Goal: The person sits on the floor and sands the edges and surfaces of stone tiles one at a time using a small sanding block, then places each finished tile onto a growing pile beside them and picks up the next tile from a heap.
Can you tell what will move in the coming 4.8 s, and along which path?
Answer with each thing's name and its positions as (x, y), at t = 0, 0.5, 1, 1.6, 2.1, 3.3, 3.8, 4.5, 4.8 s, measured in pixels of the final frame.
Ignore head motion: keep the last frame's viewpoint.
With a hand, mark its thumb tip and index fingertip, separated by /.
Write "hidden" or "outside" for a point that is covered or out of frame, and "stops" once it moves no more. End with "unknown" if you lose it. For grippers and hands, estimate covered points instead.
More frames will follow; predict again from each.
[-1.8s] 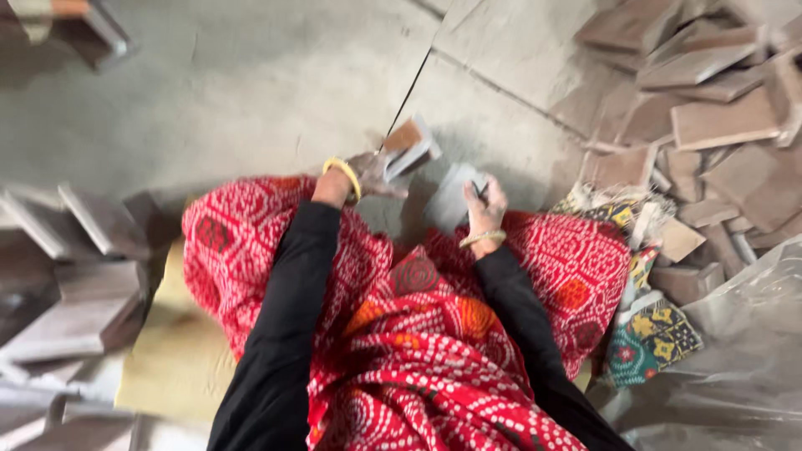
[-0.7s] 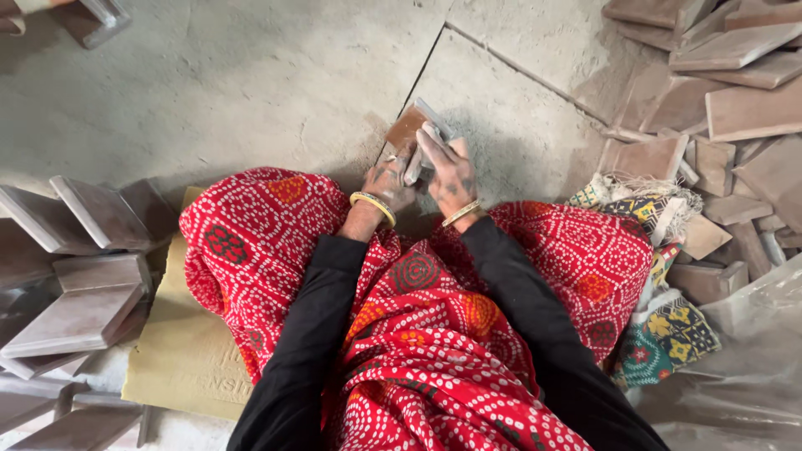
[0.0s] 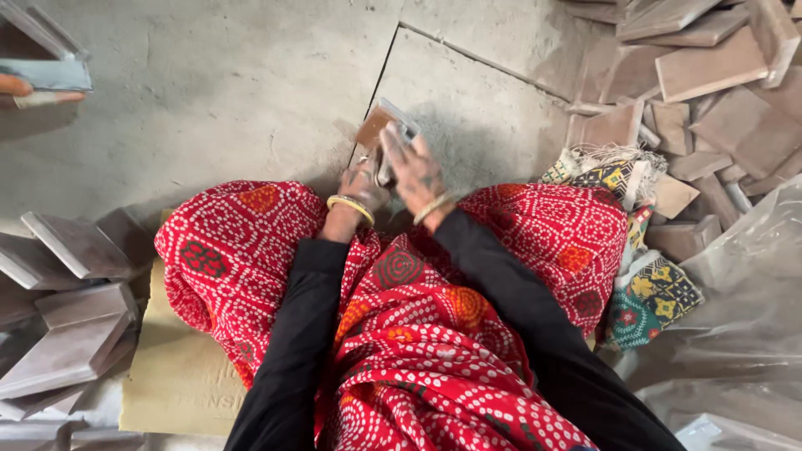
brown T-shaped stone tile piece: (382, 133) (364, 134) (373, 141) (390, 139) (384, 134) (381, 141) (390, 139) (399, 142) (396, 145)
blue-grey sanding block: (399, 148) (382, 151) (393, 148) (397, 173) (400, 158) (403, 147) (396, 164) (443, 175) (439, 150)
left hand: (387, 189)/(384, 164) (363, 184)/(361, 170) (377, 186)/(372, 179) (387, 199)/(385, 162) (388, 192)/(387, 155) (387, 187)/(381, 172) (391, 193)/(390, 168) (393, 162)/(396, 137) (389, 168)/(393, 143)
right hand: (398, 172)/(380, 138) (386, 162)/(370, 130) (394, 154)/(386, 130) (410, 178)/(394, 154) (401, 170)/(390, 143) (407, 154)/(393, 127) (408, 176)/(389, 154) (439, 151)/(453, 136) (426, 137)/(448, 119)

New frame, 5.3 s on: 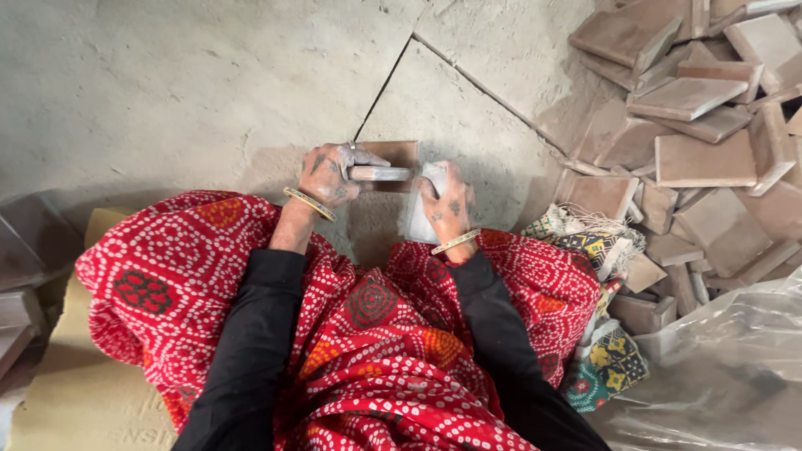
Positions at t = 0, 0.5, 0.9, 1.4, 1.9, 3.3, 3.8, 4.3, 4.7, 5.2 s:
brown T-shaped stone tile piece: (385, 167) (386, 164) (378, 169) (382, 162) (373, 159) (362, 136) (361, 139) (367, 131) (360, 135) (365, 139)
blue-grey sanding block: (424, 203) (431, 235) (419, 171) (402, 231) (409, 141) (394, 210) (471, 138) (481, 126) (428, 190) (416, 195)
left hand: (369, 187)/(381, 160) (368, 186)/(376, 157) (368, 187)/(379, 163) (362, 186)/(374, 154) (360, 180)/(369, 152) (354, 136)/(330, 80) (346, 117)/(311, 90) (334, 96)/(316, 93) (315, 94)/(316, 95) (314, 101)/(324, 103)
right hand: (421, 171)/(441, 154) (419, 212)/(434, 197) (404, 144)/(425, 135) (402, 206)/(419, 189) (411, 107)/(414, 113) (393, 185)/(401, 186) (484, 119)/(486, 103) (498, 102)/(486, 102) (436, 164)/(436, 164) (422, 160)/(426, 165)

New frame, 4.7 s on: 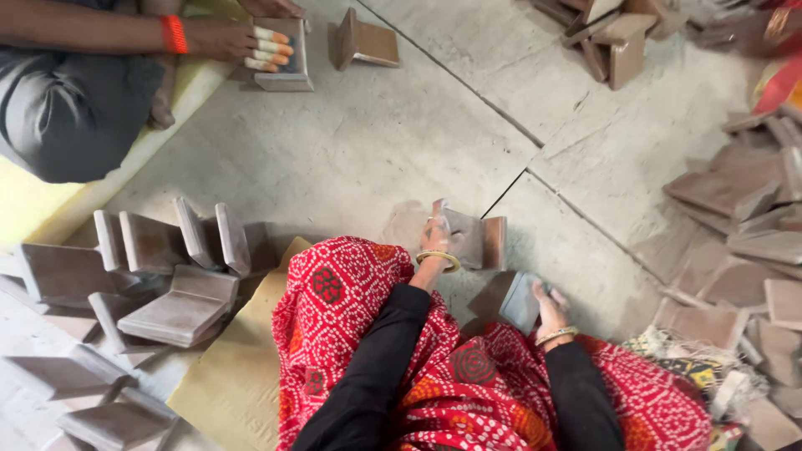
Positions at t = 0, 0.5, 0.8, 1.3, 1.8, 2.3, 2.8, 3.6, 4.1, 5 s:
brown T-shaped stone tile piece: (471, 241) (475, 244) (462, 242) (470, 245) (472, 248) (467, 250) (460, 248) (459, 265) (452, 257) (459, 256)
blue-grey sanding block: (523, 301) (510, 302) (551, 230) outside (519, 306) (498, 314) (515, 303) (481, 288) (476, 282) (489, 247)
left hand: (444, 204)/(443, 206) (442, 209)/(447, 212) (461, 229)/(443, 218) (446, 212)/(445, 206) (452, 231)/(450, 210) (444, 221)/(445, 214) (454, 229)/(440, 210) (460, 248)/(426, 244) (457, 244)/(426, 230) (455, 239)/(437, 241)
right hand: (534, 277)/(532, 280) (521, 271)/(523, 278) (568, 213)/(561, 207) outside (527, 288)/(528, 291) (497, 291)/(510, 281) (529, 289)/(535, 298) (496, 260)/(501, 267) (493, 256)/(495, 266) (498, 232)/(500, 226)

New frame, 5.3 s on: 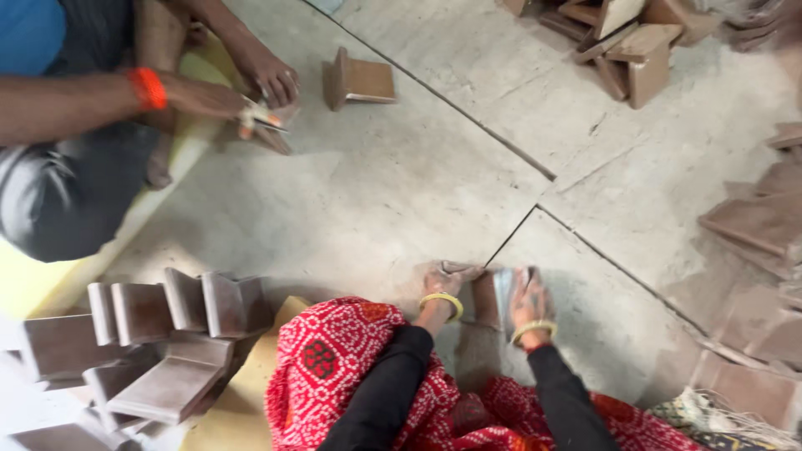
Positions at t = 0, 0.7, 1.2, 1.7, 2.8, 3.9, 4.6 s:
blue-grey sanding block: (506, 297) (501, 330) (504, 333) (502, 290) (495, 323) (506, 352) (524, 365)
left hand: (479, 274)/(461, 272) (478, 274)/(454, 274) (483, 273)/(467, 272) (481, 270)/(460, 272) (475, 268)/(456, 268) (479, 263)/(461, 262) (472, 251)/(455, 250)
right hand: (522, 277)/(520, 268) (524, 304)/(520, 305) (516, 300)/(530, 293) (518, 274)/(528, 268) (508, 307)/(509, 289) (510, 321)/(521, 311) (533, 337)/(540, 349)

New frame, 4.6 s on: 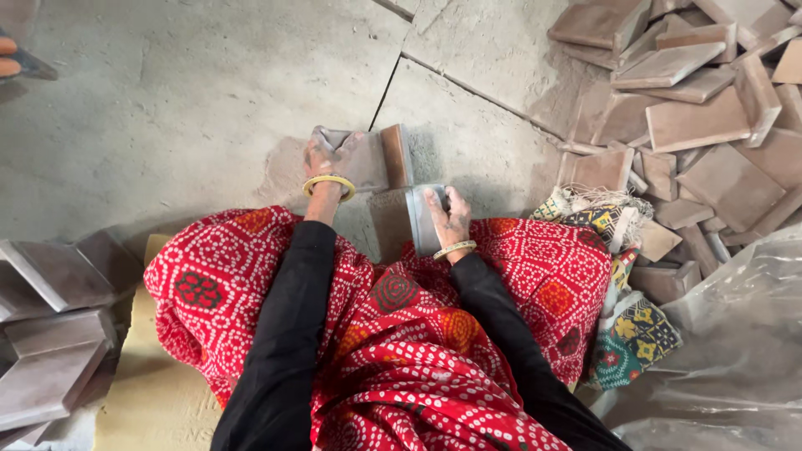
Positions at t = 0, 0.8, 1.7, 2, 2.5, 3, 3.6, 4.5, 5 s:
brown T-shaped stone tile piece: (370, 159) (365, 162) (369, 167) (368, 168) (365, 158) (380, 156) (375, 159) (402, 152) (402, 152)
blue-grey sanding block: (426, 219) (396, 168) (396, 194) (388, 143) (409, 223) (411, 196) (398, 168) (410, 219) (401, 216)
left hand: (346, 124)/(330, 130) (371, 151)/(333, 142) (337, 145)/(335, 152) (356, 150)/(334, 145) (355, 134)/(330, 132) (379, 157)/(352, 144) (379, 153)/(351, 150) (317, 19)/outside (373, 161)/(379, 156)
right hand: (427, 191)/(436, 201) (396, 129)/(416, 120) (383, 164)/(422, 124) (375, 110)/(413, 73) (406, 192)/(422, 177) (416, 157)/(418, 166) (396, 129)/(404, 120) (410, 180)/(416, 169) (396, 176)/(411, 165)

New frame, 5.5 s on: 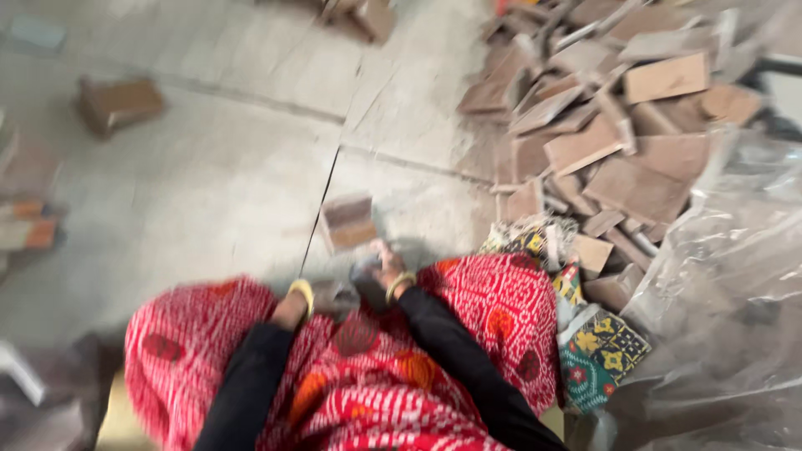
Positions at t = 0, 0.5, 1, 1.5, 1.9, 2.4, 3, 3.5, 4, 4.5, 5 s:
brown T-shaped stone tile piece: (348, 223) (348, 223) (359, 219) (335, 232) (330, 233) (326, 238) (327, 234) (335, 237) (335, 233) stops
blue-grey sanding block: (370, 283) (386, 252) (394, 265) (383, 264) (372, 248) (348, 242) (368, 256) (378, 286) (392, 257) (390, 252) (386, 249)
left hand: (359, 311)/(357, 308) (379, 307)/(378, 301) (374, 215)/(364, 187) (341, 241)/(333, 225) (345, 237)/(333, 228) (334, 243)/(325, 233) (342, 235)/(332, 228) (336, 240)/(327, 230) (332, 251)/(331, 229) (340, 248)/(341, 223) (337, 247)/(340, 222)
right hand: (350, 265)/(366, 235) (379, 241)/(389, 236) (393, 242)/(402, 241) (382, 246)/(390, 243) (369, 220)/(384, 228) (352, 229)/(350, 220) (365, 221)/(369, 229) (375, 250)/(387, 227) (385, 243)/(397, 239) (373, 233)/(389, 226) (373, 231)/(387, 217)

